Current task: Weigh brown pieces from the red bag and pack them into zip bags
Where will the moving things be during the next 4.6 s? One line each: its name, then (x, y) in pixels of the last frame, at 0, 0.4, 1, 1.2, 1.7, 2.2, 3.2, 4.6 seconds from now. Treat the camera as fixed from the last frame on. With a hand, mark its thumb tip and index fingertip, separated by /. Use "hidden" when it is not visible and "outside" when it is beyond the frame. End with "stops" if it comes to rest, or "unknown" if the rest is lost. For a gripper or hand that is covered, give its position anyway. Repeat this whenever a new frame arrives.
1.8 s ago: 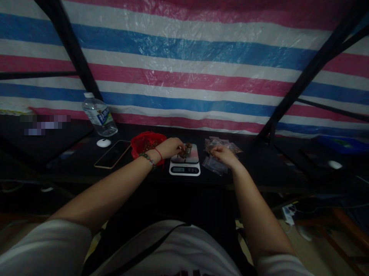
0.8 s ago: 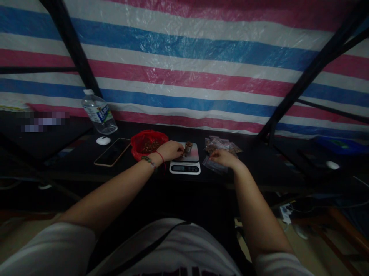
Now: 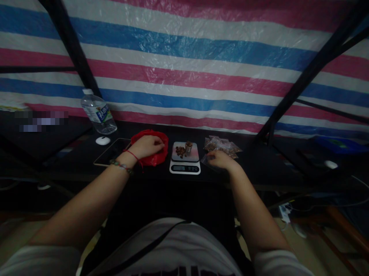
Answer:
clear zip bag: (211, 160) (214, 148) (179, 156) (177, 162) (176, 157) (174, 153) (165, 149) (158, 146)
small clear measuring cup: (189, 147) (189, 147) (189, 147) (189, 147) (189, 147) (189, 147) (189, 145) (166, 139)
left hand: (164, 145)/(163, 147) (159, 145)/(160, 146) (174, 152)/(178, 150) (173, 157)/(180, 153) (171, 156)/(173, 149) (171, 157)/(169, 141) (171, 153)/(168, 144) (165, 149)/(162, 142)
right hand: (210, 162)/(206, 158) (218, 152)/(215, 153) (185, 153)/(181, 157) (181, 163)/(176, 161) (184, 159)/(180, 157) (181, 161)/(179, 149) (189, 148)/(190, 144) (168, 144)/(162, 133)

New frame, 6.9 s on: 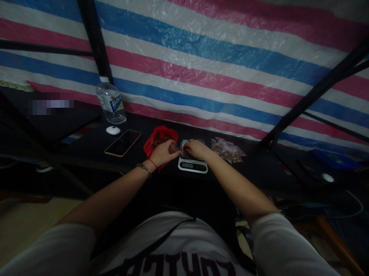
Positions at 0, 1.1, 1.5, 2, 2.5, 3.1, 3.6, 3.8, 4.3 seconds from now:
clear zip bag: (174, 148) (175, 147) (169, 141) (168, 140) (168, 141) (168, 143) stops
small pile of brown pieces: (187, 152) (182, 141) (169, 137) (167, 137) (167, 138) (168, 140) (170, 143) stops
left hand: (180, 152)/(177, 145) (181, 151)/(177, 146) (176, 142)/(170, 138) (175, 142)/(169, 138) (176, 142)/(171, 136) (176, 144)/(173, 134) (177, 144)/(170, 132) (177, 144)/(172, 135) (178, 145)/(172, 137)
right hand: (187, 150)/(185, 149) (184, 142)/(180, 141) (170, 137)/(168, 134) (170, 139)/(165, 137) (172, 136)/(164, 138) (168, 138)/(168, 140) (173, 135)/(172, 135) (174, 139)/(175, 140) (190, 154)/(188, 154)

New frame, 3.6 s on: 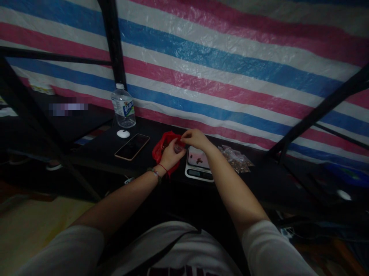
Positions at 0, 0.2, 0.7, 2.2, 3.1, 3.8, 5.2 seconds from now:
clear zip bag: (178, 148) (177, 148) (179, 149) (180, 151) (181, 151) (197, 161) (198, 168)
small pile of brown pieces: (178, 149) (177, 149) (179, 150) (180, 151) (181, 152) (195, 164) (199, 174)
left hand: (185, 151)/(178, 139) (185, 151)/(180, 142) (186, 152)/(181, 143) (186, 155)/(183, 145) (187, 155)/(184, 144) (200, 171)/(197, 145) (199, 172)/(200, 167)
right hand: (181, 141)/(180, 142) (182, 145)/(183, 146) (197, 161)/(195, 161) (187, 151)/(183, 149) (192, 152)/(189, 150) (202, 161)/(199, 161) (205, 162)/(204, 157)

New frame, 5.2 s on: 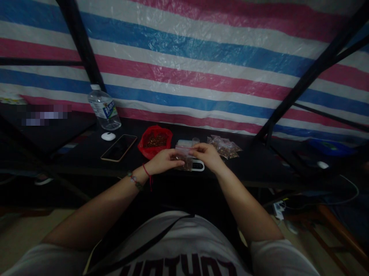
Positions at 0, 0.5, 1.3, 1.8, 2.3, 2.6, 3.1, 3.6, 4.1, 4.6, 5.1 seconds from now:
clear zip bag: (184, 159) (185, 157) (184, 160) (184, 157) (204, 139) (231, 132) (227, 145) stops
small clear measuring cup: (196, 141) (196, 141) (196, 141) (196, 141) (196, 141) (196, 141) (196, 141) (187, 136) (160, 138) (156, 140) (154, 141)
small pile of brown pieces: (185, 165) (186, 161) (183, 164) (184, 161) (203, 144) (231, 135) hidden hidden hidden hidden hidden
left hand: (184, 162)/(186, 157) (180, 150)/(178, 151) (183, 154)/(182, 154) (179, 150)/(177, 150) (176, 143)/(175, 138) (161, 137)/(160, 137) (167, 158)/(168, 148) (158, 142)/(163, 140) (134, 128)/(138, 129) unknown
right hand: (189, 152)/(189, 148) (190, 150)/(190, 150) (184, 154)/(184, 154) (189, 150)/(187, 151) (204, 141)/(205, 135) (232, 130)/(231, 132) (197, 142)/(200, 133) (183, 140)/(183, 132) (161, 144)/(160, 137) (162, 144)/(162, 143) (156, 150)/(152, 147)

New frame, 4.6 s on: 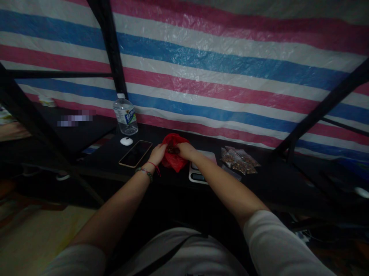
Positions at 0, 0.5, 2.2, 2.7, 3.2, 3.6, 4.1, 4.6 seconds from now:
right hand: (177, 152)/(176, 152) (171, 158)/(167, 155) (178, 163)/(170, 159) (177, 156)/(175, 151) (178, 156)/(175, 152) (177, 158)/(177, 156) (183, 161)/(182, 162) (173, 156)/(175, 156)

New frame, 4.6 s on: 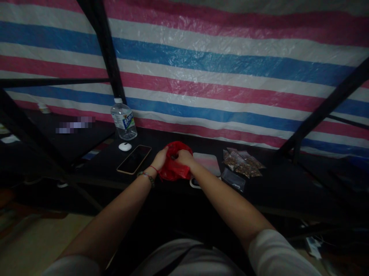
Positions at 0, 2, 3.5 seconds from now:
right hand: (173, 161)/(175, 161) (171, 166)/(170, 165) (170, 163)/(170, 155)

